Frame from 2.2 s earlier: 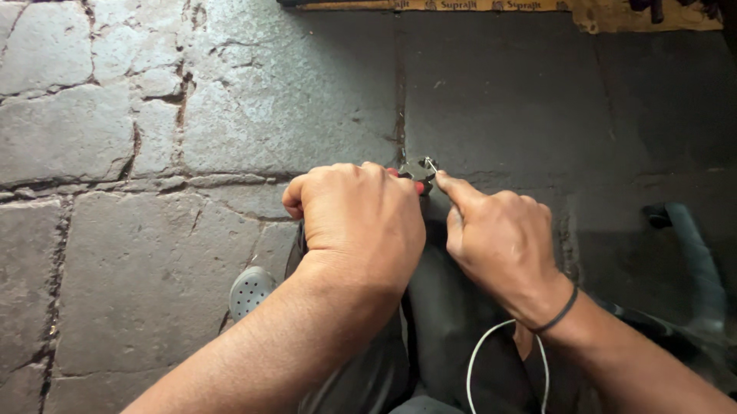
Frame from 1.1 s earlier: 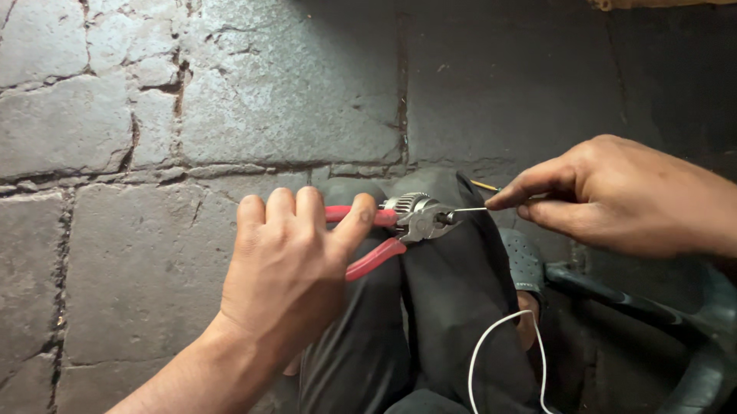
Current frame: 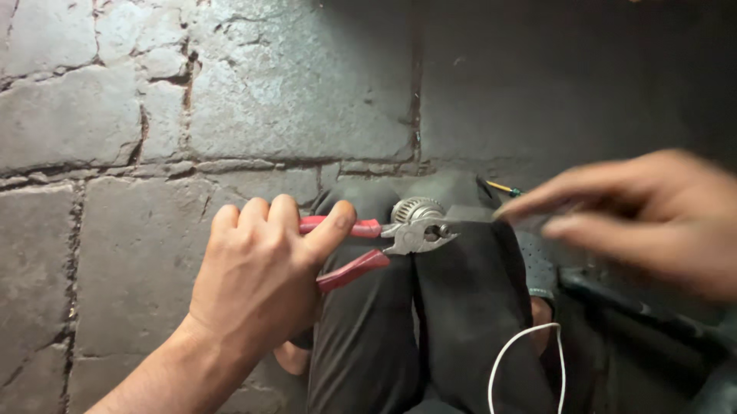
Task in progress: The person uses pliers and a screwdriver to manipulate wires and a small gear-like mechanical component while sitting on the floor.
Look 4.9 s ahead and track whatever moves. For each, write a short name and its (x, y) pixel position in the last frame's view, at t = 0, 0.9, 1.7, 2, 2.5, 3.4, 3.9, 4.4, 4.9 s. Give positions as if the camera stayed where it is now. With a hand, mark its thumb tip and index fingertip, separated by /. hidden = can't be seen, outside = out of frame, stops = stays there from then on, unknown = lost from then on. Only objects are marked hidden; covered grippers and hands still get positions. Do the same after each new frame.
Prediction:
red-handled pliers: (364, 244) (356, 231) (361, 227) (363, 227) (356, 227) (321, 232) (300, 236) (304, 237) (309, 233)
metal gear component: (417, 217) (412, 217) (413, 214) (412, 215) (410, 211) (380, 216) (366, 212) stops
thin metal blade: (493, 214) hidden hidden hidden (502, 206) hidden hidden hidden (438, 154)
left hand: (309, 263)/(340, 206) (309, 279)/(308, 221) (324, 289)/(321, 227) (324, 296)/(318, 229) (303, 294)/(300, 237) (277, 296)/(266, 240) (256, 335)/(243, 250) (259, 319)/(246, 249) (264, 330)/(246, 251)
right hand: (562, 226)/(529, 208) (463, 149)/(419, 161) (453, 112)/(383, 151) (439, 207)/(413, 171) (401, 226)/(399, 161) (481, 100)/(431, 118) (462, 231)/(478, 233) (425, 247)/(432, 242) (459, 168)/(446, 152)

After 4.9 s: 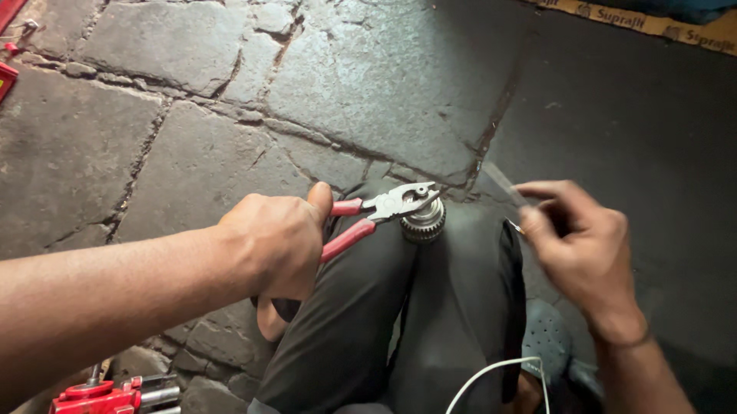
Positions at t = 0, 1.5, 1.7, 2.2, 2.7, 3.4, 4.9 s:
red-handled pliers: (359, 219) (360, 215) (358, 219) (351, 221) (359, 215) (368, 212) (374, 207)
green and yellow screwdriver: (517, 229) (517, 229) (535, 243) (551, 241) (468, 335) hidden hidden
left hand: (287, 286)/(300, 212) (298, 268)/(309, 206) (294, 267)/(306, 204) (283, 288)/(298, 217) (303, 270)/(307, 208) (305, 264)/(313, 206) (314, 270)/(313, 198)
right hand: (530, 216)/(523, 195) (546, 222)/(552, 216) (531, 254)/(541, 244) (554, 263)/(572, 257) (546, 302)/(542, 252) (537, 315)/(541, 267) (479, 322)/(492, 274)

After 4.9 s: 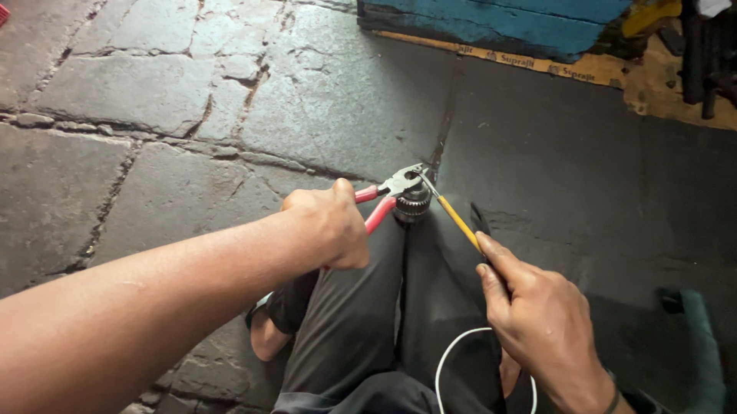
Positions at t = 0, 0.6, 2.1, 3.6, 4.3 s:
red-handled pliers: (380, 199) (377, 199) (382, 204) (378, 214) (380, 211)
metal gear component: (412, 200) (410, 199) (417, 202) (424, 210) (424, 208)
green and yellow screwdriver: (472, 238) (464, 243) (484, 233) (491, 166) (424, 151)
right hand: (479, 268)/(480, 233) (469, 269)/(474, 236) (500, 271)/(498, 237) (500, 210)/(496, 191) (463, 188)/(448, 167)

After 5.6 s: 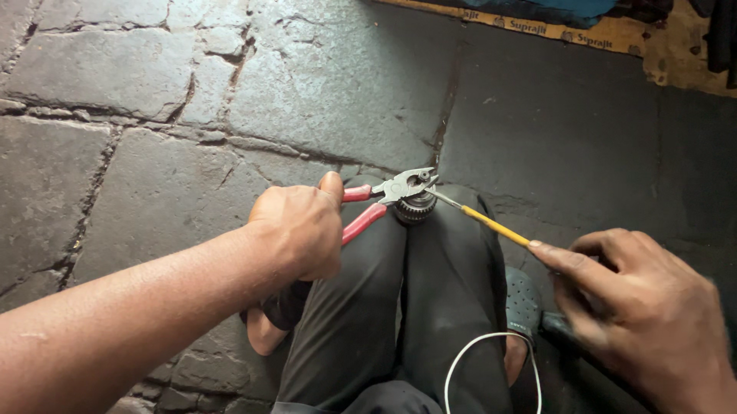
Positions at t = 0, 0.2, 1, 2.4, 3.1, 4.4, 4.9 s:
green and yellow screwdriver: (515, 237) (511, 237) (479, 240) (497, 243) (500, 138) (485, 166) (485, 217)
right hand: (560, 281)/(543, 248) (547, 290)/(534, 249) (502, 297)/(492, 255) (532, 302)/(518, 264) (534, 183)/(526, 153) (504, 198)/(495, 165) (531, 277)/(506, 230)

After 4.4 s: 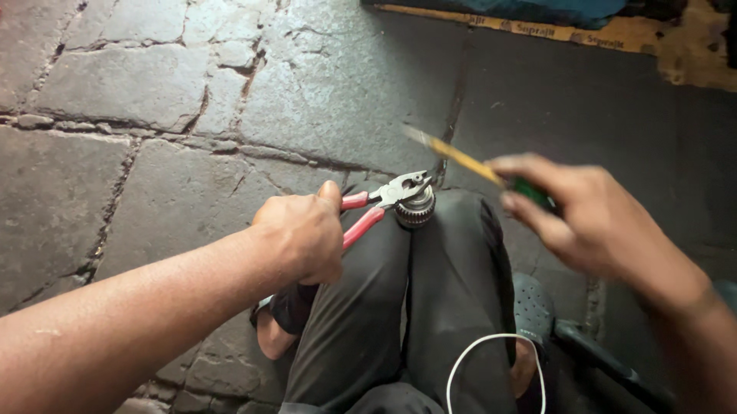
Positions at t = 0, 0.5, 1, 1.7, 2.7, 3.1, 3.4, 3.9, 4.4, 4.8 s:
green and yellow screwdriver: (484, 170) (486, 222) (497, 221) (497, 221) (401, 139) (399, 148) (403, 144) (411, 143) (511, 226) (513, 229)
left hand: (316, 266)/(315, 207) (318, 262)/(316, 206) (319, 260)/(317, 204) (319, 251)/(321, 195) (314, 246)/(322, 195) (323, 242)/(325, 192) (321, 241)/(325, 192) (315, 246)/(327, 196) stops
right hand: (503, 202)/(494, 169) (532, 281)/(507, 234) (561, 277)/(509, 228) (537, 267)/(512, 218) (446, 179)/(423, 166) (444, 176)/(429, 172) (438, 178)/(428, 173) (450, 185)/(430, 175) (528, 256)/(532, 222) (548, 266)/(530, 223)

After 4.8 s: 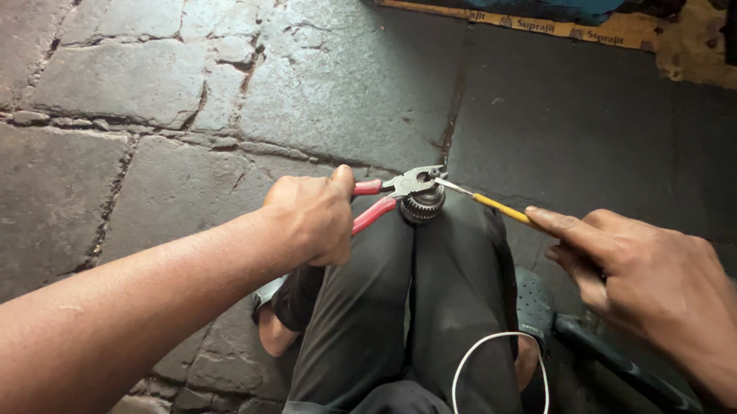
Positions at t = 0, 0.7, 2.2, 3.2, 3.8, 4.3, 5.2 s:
red-handled pliers: (381, 195) (380, 194) (380, 197) (332, 201) (351, 208) (368, 200) (371, 200)
metal gear component: (421, 200) (421, 200) (420, 203) (390, 194) (405, 204) (415, 200) (415, 199)
green and yellow screwdriver: (521, 216) (515, 213) (499, 144) (525, 237) (525, 237) (525, 237) hidden
thin metal blade: hidden hidden hidden hidden hidden (512, 131) (478, 173)
left hand: (322, 241)/(327, 191) (320, 242)/(328, 192) (327, 236)/(330, 189) (317, 249)/(288, 201) (312, 244)/(307, 202) (326, 241)/(319, 197) (314, 246)/(319, 196)
right hand: (555, 254)/(536, 212) (545, 251)/(534, 213) (556, 122)/(539, 125) (472, 253)/(483, 245) (471, 259)/(478, 259) (516, 155)/(513, 135) (477, 168)/(492, 160)

